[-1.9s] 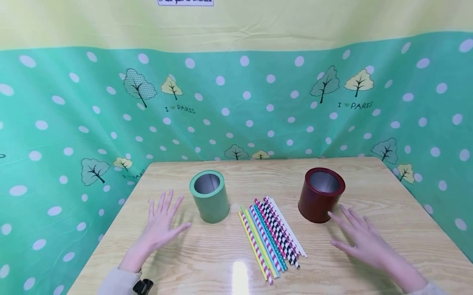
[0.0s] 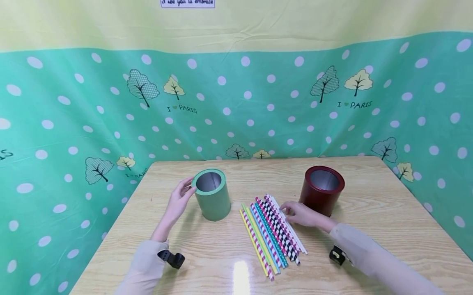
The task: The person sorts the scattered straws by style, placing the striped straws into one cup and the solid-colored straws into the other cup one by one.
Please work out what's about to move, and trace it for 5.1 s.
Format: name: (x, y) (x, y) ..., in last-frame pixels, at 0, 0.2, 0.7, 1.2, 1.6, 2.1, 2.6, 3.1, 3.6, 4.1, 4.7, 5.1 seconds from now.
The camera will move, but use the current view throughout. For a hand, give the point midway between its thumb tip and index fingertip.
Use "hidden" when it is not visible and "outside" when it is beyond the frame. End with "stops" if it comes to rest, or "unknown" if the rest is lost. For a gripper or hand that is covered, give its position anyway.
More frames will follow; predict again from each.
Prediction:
white straw: (289, 224) (289, 224) (290, 224) (291, 223) (290, 221) (283, 214) (270, 201) (257, 184) (247, 168) (236, 158) (222, 165) (216, 188)
right hand: (280, 215) (280, 216) (280, 217) (280, 217) (281, 213) (274, 200) (264, 188) (254, 173) (245, 162) (233, 155) (220, 163) (226, 171)

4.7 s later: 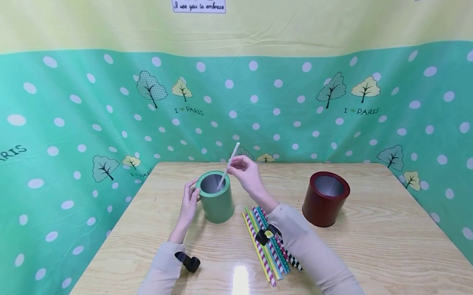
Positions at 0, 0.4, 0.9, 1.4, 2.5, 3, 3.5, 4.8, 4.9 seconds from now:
white straw: (228, 167) (221, 189) stops
right hand: (226, 165) (232, 173) (242, 190) (256, 200) (277, 213) (278, 215) (278, 218) (279, 213) (279, 211)

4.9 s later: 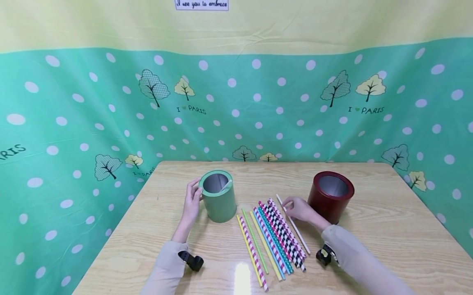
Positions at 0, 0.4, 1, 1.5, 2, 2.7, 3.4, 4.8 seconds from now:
white straw: (293, 225) (291, 218) (285, 214) (277, 205) (264, 184) (244, 166) (232, 173) (225, 186)
right hand: (282, 211) (281, 203) (276, 196) (271, 189) (262, 171) (248, 159) (232, 170) (250, 212)

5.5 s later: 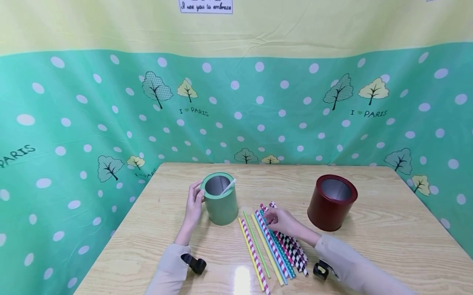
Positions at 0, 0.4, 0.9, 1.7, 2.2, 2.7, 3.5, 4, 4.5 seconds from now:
light blue straw: (276, 245) (276, 245) (275, 245) (275, 245) (277, 245) (276, 245) (277, 242) (272, 235) (265, 228)
right hand: (263, 224) (265, 228) (265, 229) (266, 233) (265, 236) (264, 237) (266, 229) (264, 223) (259, 215)

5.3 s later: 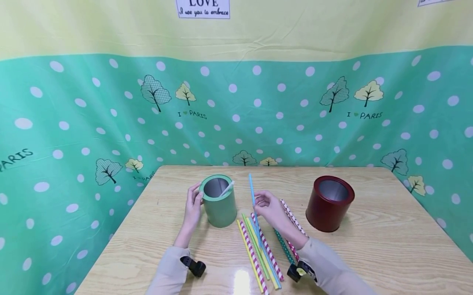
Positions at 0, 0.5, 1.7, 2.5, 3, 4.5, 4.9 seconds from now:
light blue straw: (255, 212) (253, 196) (239, 175) (226, 189) stops
right hand: (252, 203) (252, 190) (239, 173) (237, 179) (242, 195) (251, 228) (254, 231)

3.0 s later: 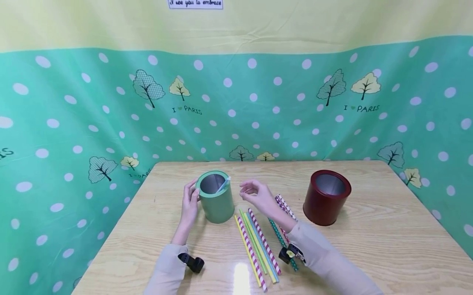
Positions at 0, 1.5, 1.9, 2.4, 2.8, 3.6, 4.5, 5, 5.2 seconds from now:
light blue straw: (262, 247) (262, 247) (262, 247) (262, 247) (262, 247) (264, 247) (264, 246) (263, 239) (260, 233)
right hand: (238, 191) (248, 224) (251, 228) (253, 232) (251, 235) (251, 238) (252, 236) (253, 224) (253, 219)

